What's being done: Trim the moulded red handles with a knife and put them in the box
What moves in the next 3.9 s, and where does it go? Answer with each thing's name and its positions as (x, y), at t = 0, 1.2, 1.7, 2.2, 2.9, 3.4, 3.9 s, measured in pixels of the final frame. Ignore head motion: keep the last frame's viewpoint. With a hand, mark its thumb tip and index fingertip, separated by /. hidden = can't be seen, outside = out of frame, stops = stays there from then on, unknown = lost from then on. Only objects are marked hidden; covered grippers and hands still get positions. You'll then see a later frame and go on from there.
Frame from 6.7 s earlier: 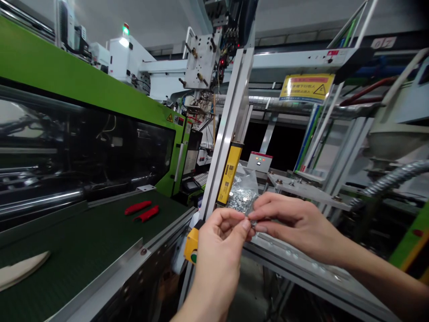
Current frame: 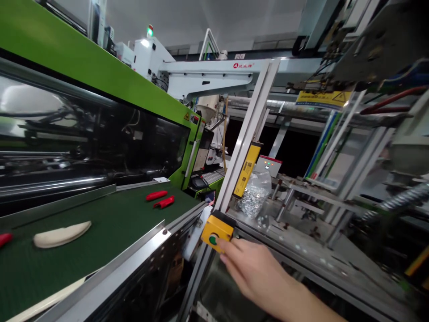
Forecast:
pair of red moulded handles: (160, 199) (160, 209) (141, 213) (123, 216) (89, 265) (89, 265) hidden
right hand: (228, 255)/(220, 241) (133, 225)/(138, 215) (146, 214)/(148, 206) (127, 227)/(126, 224) outside unknown

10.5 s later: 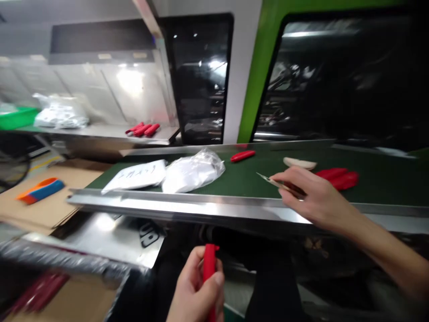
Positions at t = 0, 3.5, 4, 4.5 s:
red moulded handle: (210, 273) (204, 308) (207, 307) outside
cream-handled trimming knife: (282, 185) (230, 276) (226, 286) (235, 285)
left hand: (227, 270)/(215, 265) (210, 308)/(215, 314) (209, 309)/(218, 315) (200, 303)/outside
right hand: (278, 194)/(269, 189) (254, 290)/(230, 273) (244, 300)/(221, 284) (251, 303)/(228, 298)

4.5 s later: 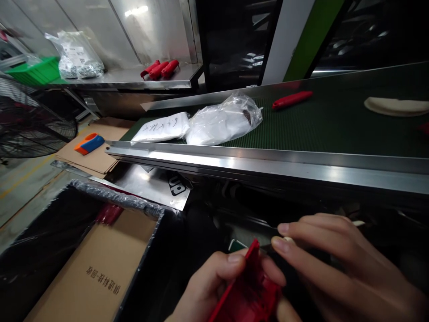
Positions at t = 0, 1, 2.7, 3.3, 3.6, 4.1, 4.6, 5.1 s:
red moulded handle: (247, 291) (240, 304) (214, 208) (284, 134) stops
red moulded handle: (292, 99) (292, 99) (292, 99) (286, 97) (302, 72) (282, 149) (253, 263) (260, 309)
cream-handled trimming knife: (285, 241) (303, 252) (346, 177) (312, 88) (365, 62) (348, 134) (324, 234) (310, 256)
left hand: (238, 251)/(274, 278) (238, 256)/(270, 287) (209, 168)/(223, 162) (293, 134)/(291, 118) (293, 101)/(293, 73) unknown
right hand: (308, 264)/(277, 253) (293, 256)/(276, 231) (311, 149)/(308, 130) (302, 93)/(306, 90) (335, 68)/(327, 74) unknown

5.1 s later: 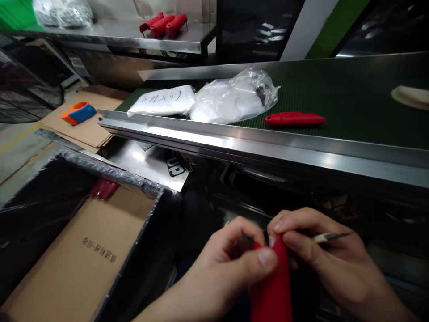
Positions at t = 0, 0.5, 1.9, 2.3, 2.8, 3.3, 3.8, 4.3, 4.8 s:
red moulded handle: (271, 284) (241, 249) (232, 256) (230, 249) (221, 229) (223, 223) (241, 229) (237, 230) (235, 234)
cream-handled trimming knife: (325, 237) (295, 210) (248, 207) (249, 232) (257, 238) (268, 244) (289, 189) (276, 212) (275, 213)
left hand: (269, 240)/(262, 253) (257, 219)/(254, 204) (226, 217)/(247, 224) (223, 208)/(241, 212) (218, 188)/(235, 186) (217, 182)/(233, 180) (266, 236)/(249, 229) (262, 226)/(245, 226) (260, 234)/(243, 227)
right hand: (283, 239)/(276, 238) (262, 204)/(259, 192) (276, 229)/(253, 213) (273, 243)/(247, 227) unknown

